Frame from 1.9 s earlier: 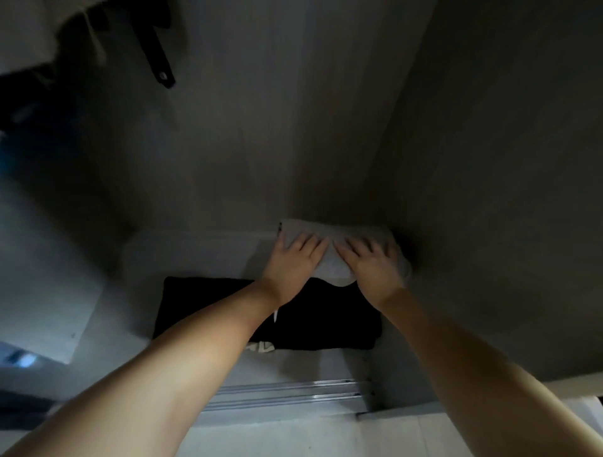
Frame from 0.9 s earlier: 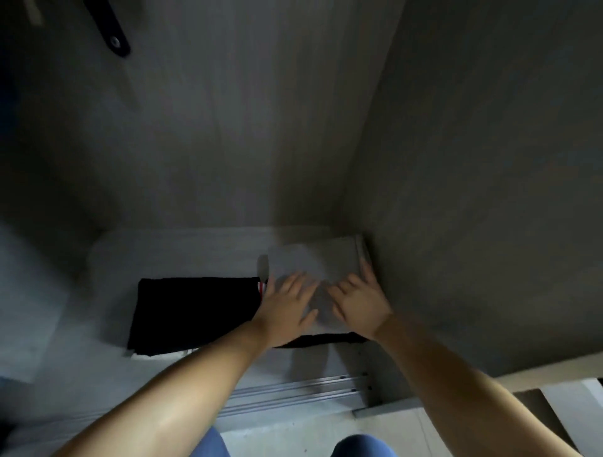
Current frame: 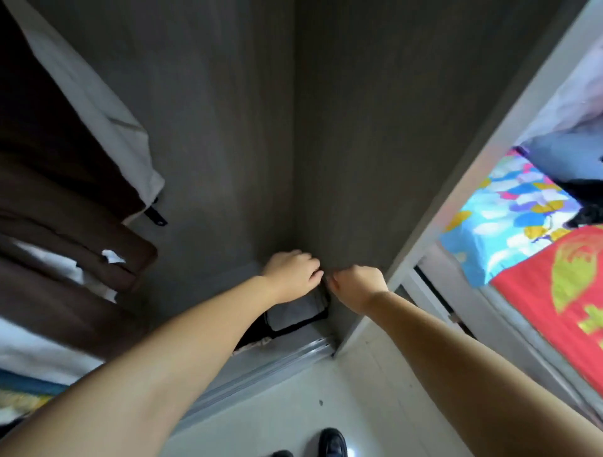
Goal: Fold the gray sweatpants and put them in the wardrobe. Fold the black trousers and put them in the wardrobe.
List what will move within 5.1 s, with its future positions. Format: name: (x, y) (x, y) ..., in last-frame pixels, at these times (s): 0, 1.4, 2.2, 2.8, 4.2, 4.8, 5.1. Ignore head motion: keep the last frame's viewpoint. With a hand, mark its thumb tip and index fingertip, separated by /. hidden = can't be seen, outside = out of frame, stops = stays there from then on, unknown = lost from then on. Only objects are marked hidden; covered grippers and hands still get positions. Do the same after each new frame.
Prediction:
left hand: (322, 267)/(312, 267) outside outside outside outside outside outside
right hand: (328, 272)/(335, 277) outside outside outside outside outside outside

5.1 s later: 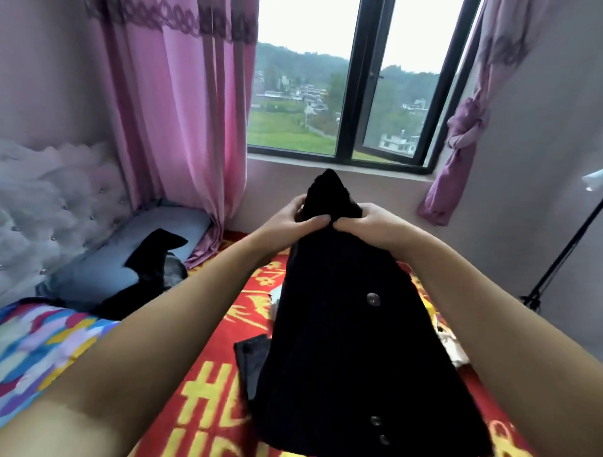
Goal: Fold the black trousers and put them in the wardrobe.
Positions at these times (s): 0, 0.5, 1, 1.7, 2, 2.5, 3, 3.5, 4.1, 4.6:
black trousers: (349, 335) (315, 335) (136, 282) outside outside outside outside outside outside outside
left hand: (330, 218)/(321, 200) (309, 238)/(314, 241) (1, 66)/(10, 83) outside/(392, 456) outside outside outside outside/(246, 437) outside outside/(200, 438)
right hand: (332, 226)/(328, 227) (372, 335)/(380, 339) (106, 305)/(119, 301) outside outside outside/(426, 451) outside/(442, 454) outside outside (315, 444)/(316, 431)

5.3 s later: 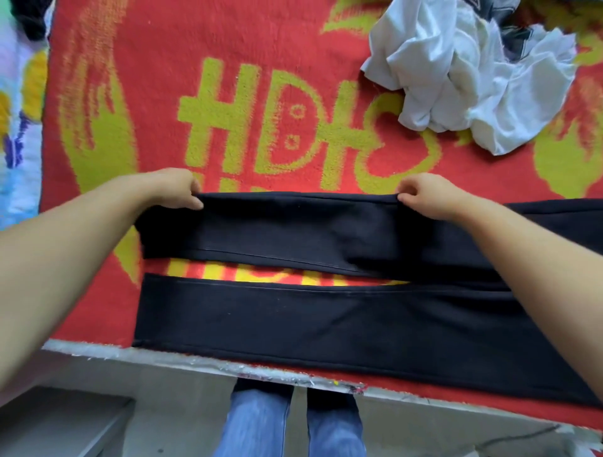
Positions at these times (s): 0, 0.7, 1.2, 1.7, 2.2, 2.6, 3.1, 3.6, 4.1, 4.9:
black trousers: (377, 278) (376, 286) (384, 284) (380, 293) (372, 317) (378, 325) (443, 318) (467, 331) (446, 320) (413, 348)
left hand: (199, 208)/(190, 206) (221, 285)/(215, 271) (200, 232)/(198, 215) (160, 207)/(177, 192) (155, 336)/(191, 297) (318, 316)/(318, 305) (499, 305)/(486, 283) (481, 377)/(486, 362) (544, 357)/(532, 318) (481, 325)/(475, 322)
right hand: (400, 194)/(396, 196) (375, 296)/(375, 281) (413, 215)/(405, 192) (453, 215)/(445, 197) (411, 344)/(385, 318) (487, 312)/(454, 289) outside/(575, 217) outside outside (464, 371)/(457, 333)

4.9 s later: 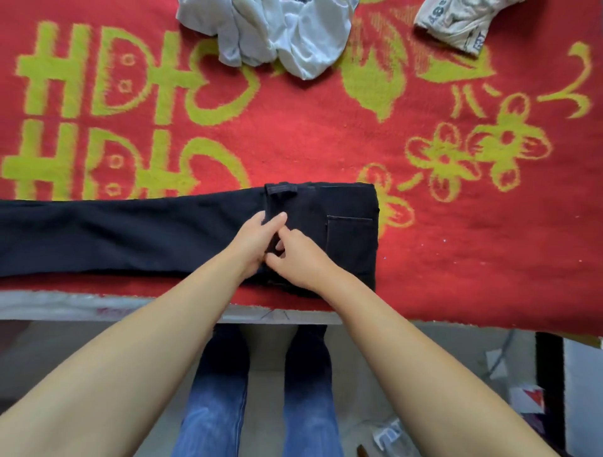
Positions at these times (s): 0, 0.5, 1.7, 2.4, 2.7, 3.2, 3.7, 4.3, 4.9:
black trousers: (212, 236) (214, 235) (118, 238) (26, 235) (10, 238) (28, 235) outside outside outside
left hand: (287, 215)/(287, 217) (310, 222)/(296, 207) (114, 207)/(143, 209) outside (77, 255)/(28, 225) (125, 246)/(46, 234) outside unknown
right hand: (268, 255)/(274, 230) (353, 223)/(358, 218) (164, 213)/(182, 210) (43, 245)/(18, 222) (112, 225)/(49, 225) (116, 220)/(69, 227) outside unknown

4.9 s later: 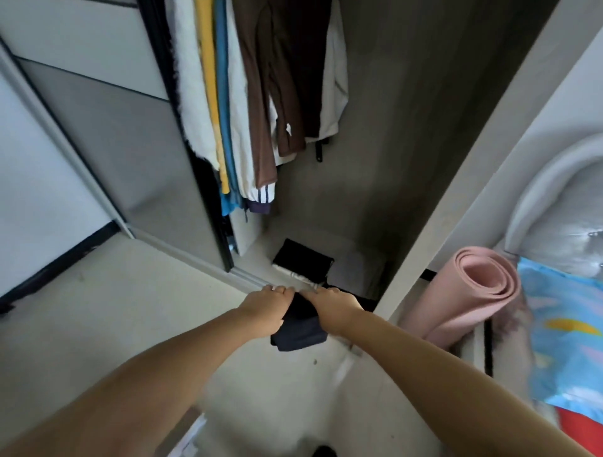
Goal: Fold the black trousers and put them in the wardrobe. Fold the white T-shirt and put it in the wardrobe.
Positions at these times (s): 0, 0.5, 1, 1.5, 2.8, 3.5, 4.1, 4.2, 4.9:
black trousers: (301, 322) (323, 251) (367, 220) (368, 269) (354, 211) hidden hidden hidden hidden
left hand: (279, 315)/(289, 290) (311, 243)/(318, 233) (356, 227)/(365, 213) (349, 293)/(363, 275) (352, 209)/(353, 214) outside outside outside outside
right hand: (325, 313)/(300, 291) (342, 243)/(326, 230) (375, 229)/(372, 216) (366, 293)/(366, 276) (369, 225)/(369, 226) outside outside outside unknown

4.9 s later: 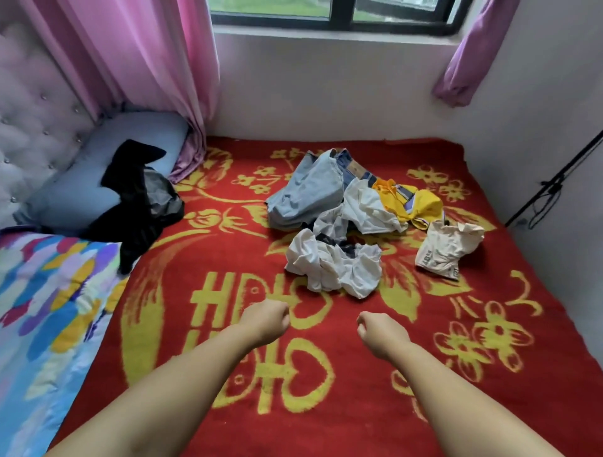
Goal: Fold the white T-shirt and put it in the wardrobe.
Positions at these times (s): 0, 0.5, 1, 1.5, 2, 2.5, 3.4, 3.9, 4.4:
white T-shirt with black print: (333, 259) (333, 259) (332, 260) (314, 273) (289, 257) (314, 247) (291, 207) (275, 199) (270, 215)
left hand: (285, 310)/(280, 321) (316, 291)/(318, 281) (338, 285)/(339, 283) (321, 293)/(314, 299) (248, 230)/(242, 236) (269, 106)/(256, 115) (179, 20)/(183, 57) outside/(162, 33) (159, 25)/(178, 54)
right hand: (360, 322)/(356, 321) (348, 329)/(350, 318) (348, 343)/(347, 329) (331, 310)/(336, 284) (340, 201)/(344, 215) (374, 153)/(374, 146) (396, 77)/(394, 100) (426, 11)/(397, 55) (374, 38)/(381, 78)

